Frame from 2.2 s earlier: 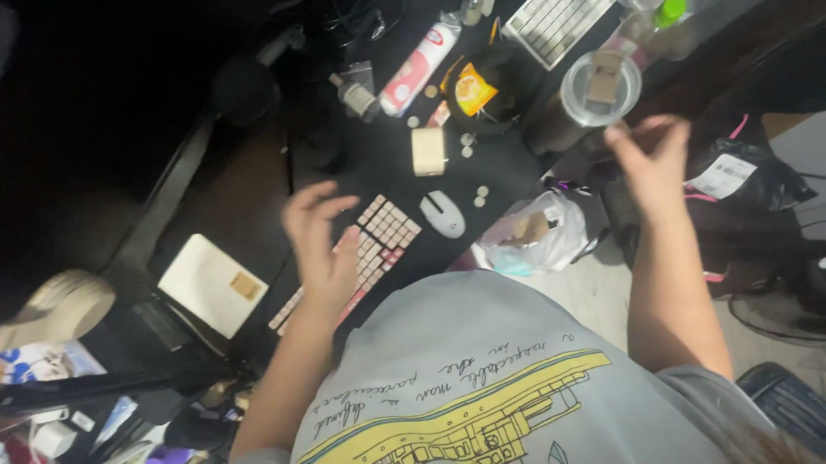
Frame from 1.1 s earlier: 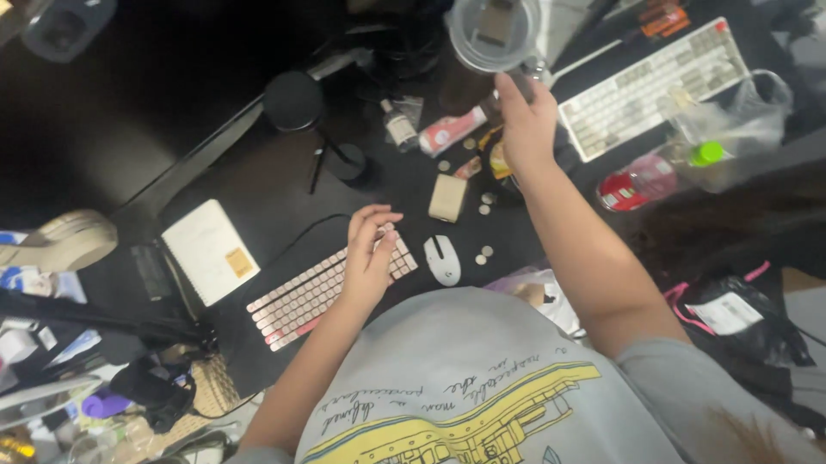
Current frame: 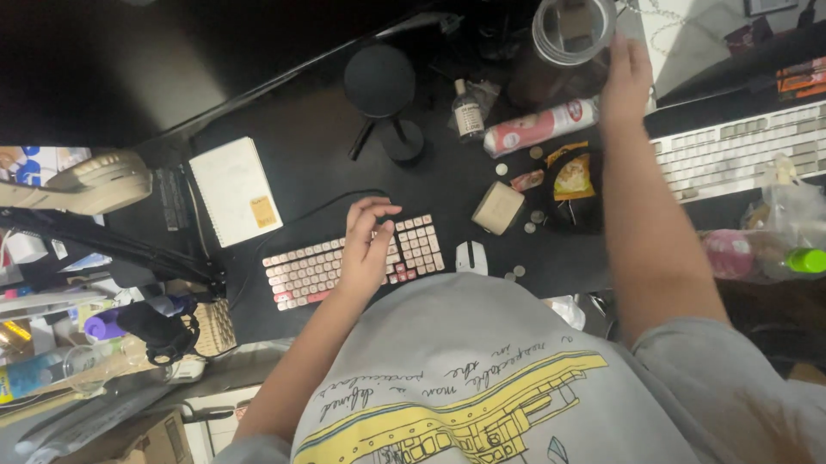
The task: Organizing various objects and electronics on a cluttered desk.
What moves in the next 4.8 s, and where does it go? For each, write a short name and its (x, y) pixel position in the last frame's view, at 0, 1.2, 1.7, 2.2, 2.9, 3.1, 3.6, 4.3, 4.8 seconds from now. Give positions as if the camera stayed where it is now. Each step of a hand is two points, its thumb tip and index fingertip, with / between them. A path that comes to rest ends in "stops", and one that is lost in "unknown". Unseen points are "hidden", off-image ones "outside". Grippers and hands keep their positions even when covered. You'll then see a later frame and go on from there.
dark tumbler with clear lid: (565, 46) (525, 17) (525, 17) hidden hidden hidden hidden hidden hidden
small glass bottle with white cap: (467, 113) (441, 103) (173, 319) outside outside outside hidden hidden hidden
left hand: (390, 225)/(397, 212) (337, 236)/(341, 223) (302, 279)/(251, 238) (92, 382)/(20, 380) (5, 333)/outside (8, 320)/outside (19, 313)/(18, 306) (8, 321)/(3, 316) outside
right hand: (620, 39)/(612, 49) (456, 115)/(472, 86) (321, 246)/(301, 200) (166, 351)/(116, 316) (193, 262)/(176, 236) (191, 273)/(172, 249) (169, 320)/(145, 299) (183, 315)/(161, 294) (246, 291)/(247, 287)

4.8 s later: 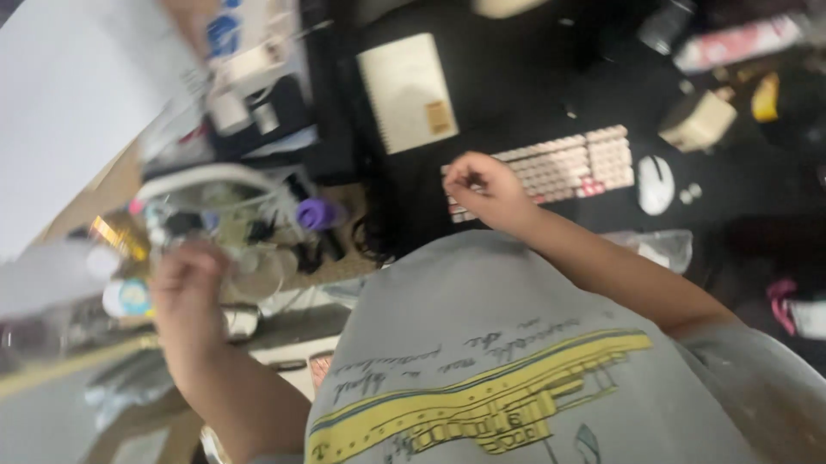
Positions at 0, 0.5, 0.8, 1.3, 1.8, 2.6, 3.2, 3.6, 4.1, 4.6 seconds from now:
white computer mouse: (654, 184) (654, 184) (700, 190) (678, 199) (624, 195) (593, 190) (525, 146) (454, 118) (463, 124) (430, 170)
small beige speaker: (698, 121) (698, 121) (698, 121) (698, 121) (698, 121) (698, 121) (698, 121) (698, 121) (698, 121) (789, 137)
left hand: (214, 263)/(209, 268) (539, 230)/(532, 243) (595, 228)/(587, 241) (635, 224)/(629, 224) (613, 201)/(604, 178) (584, 199)/(579, 174) (479, 204)/(478, 184) (450, 212)/(448, 198) (489, 223)/(490, 209) (542, 198)/(542, 189)
right hand: (449, 190)/(452, 184) (633, 195)/(653, 185) (672, 215)/(710, 182) (700, 201)/(670, 191) (659, 186)/(630, 180) (627, 181)/(593, 169) (530, 169)/(531, 129) (459, 142)/(465, 97) (485, 142)/(500, 96) (758, 162)/outside

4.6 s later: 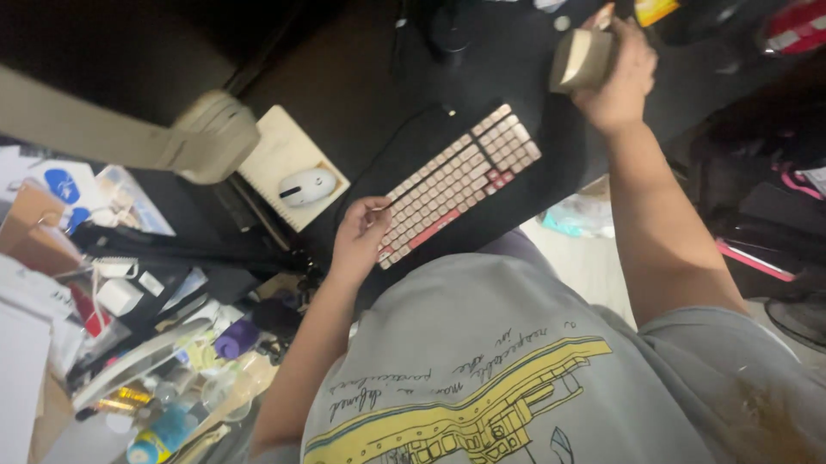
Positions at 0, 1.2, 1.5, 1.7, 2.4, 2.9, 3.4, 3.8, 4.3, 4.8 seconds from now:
small beige speaker: (582, 61) (377, 168) (357, 167) (328, 145) (349, 145) stops
black headphones: (690, 15) (690, 15) (690, 15) (690, 15) (656, 1) outside outside outside outside hidden
yellow snack packet: (654, 10) (654, 10) (654, 10) (654, 10) (654, 10) (654, 10) (654, 10) (654, 10) (654, 10) (609, 16)
left hand: (388, 214)/(388, 205) (411, 208)/(367, 147) (368, 179)/(341, 135) (335, 164)/(308, 116) (463, 131)/(461, 109) outside outside outside outside (541, 58)/(539, 48)
right hand: (585, 85)/(617, 26) (384, 186)/(406, 128) (367, 195)/(377, 149) (458, 148)/(469, 112) (635, 55)/(640, 39) outside outside outside (637, 12)/outside (595, 43)/(616, 10)

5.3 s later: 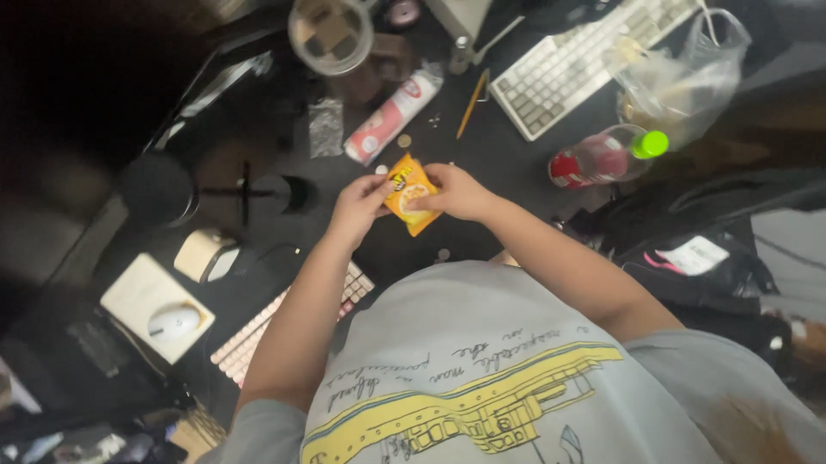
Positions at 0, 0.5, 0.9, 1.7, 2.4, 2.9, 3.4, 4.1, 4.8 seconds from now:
yellow snack packet: (412, 195) (351, 240) (231, 358) outside outside stops
black and silver phone clamp: hidden hidden hidden hidden hidden hidden hidden (323, 35) (302, 74)
left hand: (387, 183)/(391, 177) (321, 249)/(321, 248) (201, 385)/(207, 379) outside outside (121, 337)/(135, 311) (280, 247)/(294, 247) (280, 254)/(291, 254) (285, 248)/(296, 249)
right hand: (413, 207)/(416, 189) (359, 251)/(350, 233) (244, 363)/(235, 352) (204, 329)/(199, 321) (280, 285)/(272, 279) (393, 192)/(385, 185) (340, 93)/(331, 72) (333, 72)/(340, 48) (326, 94)/(318, 87)

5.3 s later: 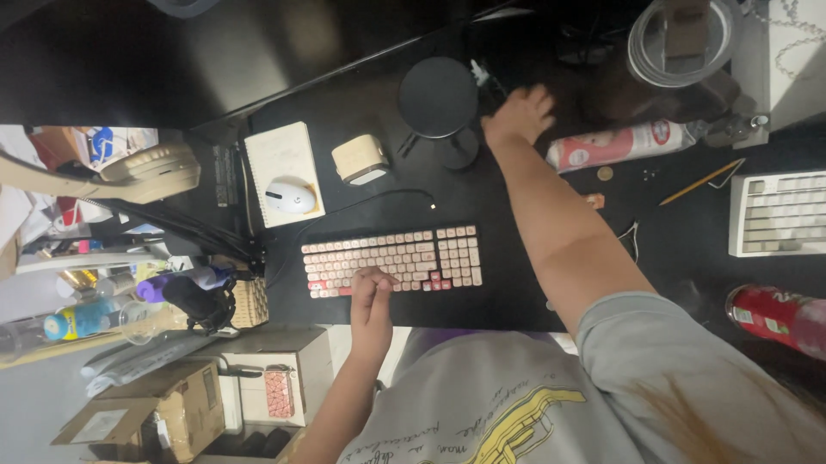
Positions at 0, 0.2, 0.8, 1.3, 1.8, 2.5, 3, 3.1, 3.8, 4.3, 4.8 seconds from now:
black and silver phone clamp: (488, 84) (499, 98) (543, 135) (348, 281) (136, 313) (129, 133) (134, 168) (121, 183) hidden hidden hidden
small clear plastic bag: (523, 172) (523, 178) (523, 197) (383, 360) (219, 354) (177, 177) (175, 214) (155, 227) hidden hidden hidden
left hand: (386, 283)/(392, 288) (386, 282)/(393, 287) (389, 280)/(395, 285) (371, 331)/(387, 307) (135, 367)/(161, 331) (90, 417)/(114, 386) (94, 406)/(118, 379) (91, 407)/(117, 380) (164, 408)/(241, 378) (387, 341)/(392, 310) (440, 348)/(445, 338)
right hand: (485, 121)/(526, 93) (498, 132)/(530, 106) (521, 183)/(534, 163) (365, 337)/(358, 303) (180, 344)/(169, 315) (167, 166)/(170, 155) (158, 200)/(163, 184) (127, 212)/(146, 171) (265, 384)/(269, 340) (542, 411)/(479, 380) (594, 327)/(616, 322)

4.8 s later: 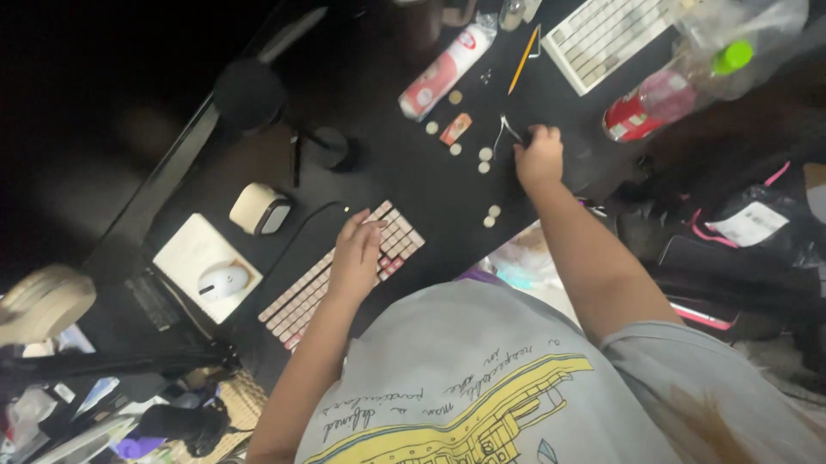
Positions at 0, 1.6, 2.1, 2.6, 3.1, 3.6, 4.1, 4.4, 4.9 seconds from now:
small orange-pink sachet: (456, 129) (456, 129) (456, 129) (460, 128) (427, 156) (410, 181) (427, 158) (437, 155) (439, 153)
bronze coin: (454, 97) (454, 97) (475, 90) (468, 105) hidden hidden hidden hidden hidden
left hand: (377, 229)/(383, 224) (389, 201)/(398, 200) (396, 195)/(404, 193) (465, 152)/(451, 133) (424, 161)/(417, 163) (405, 185)/(401, 177) (438, 169)/(431, 155) (445, 165)/(435, 151) (446, 168)/(437, 151)

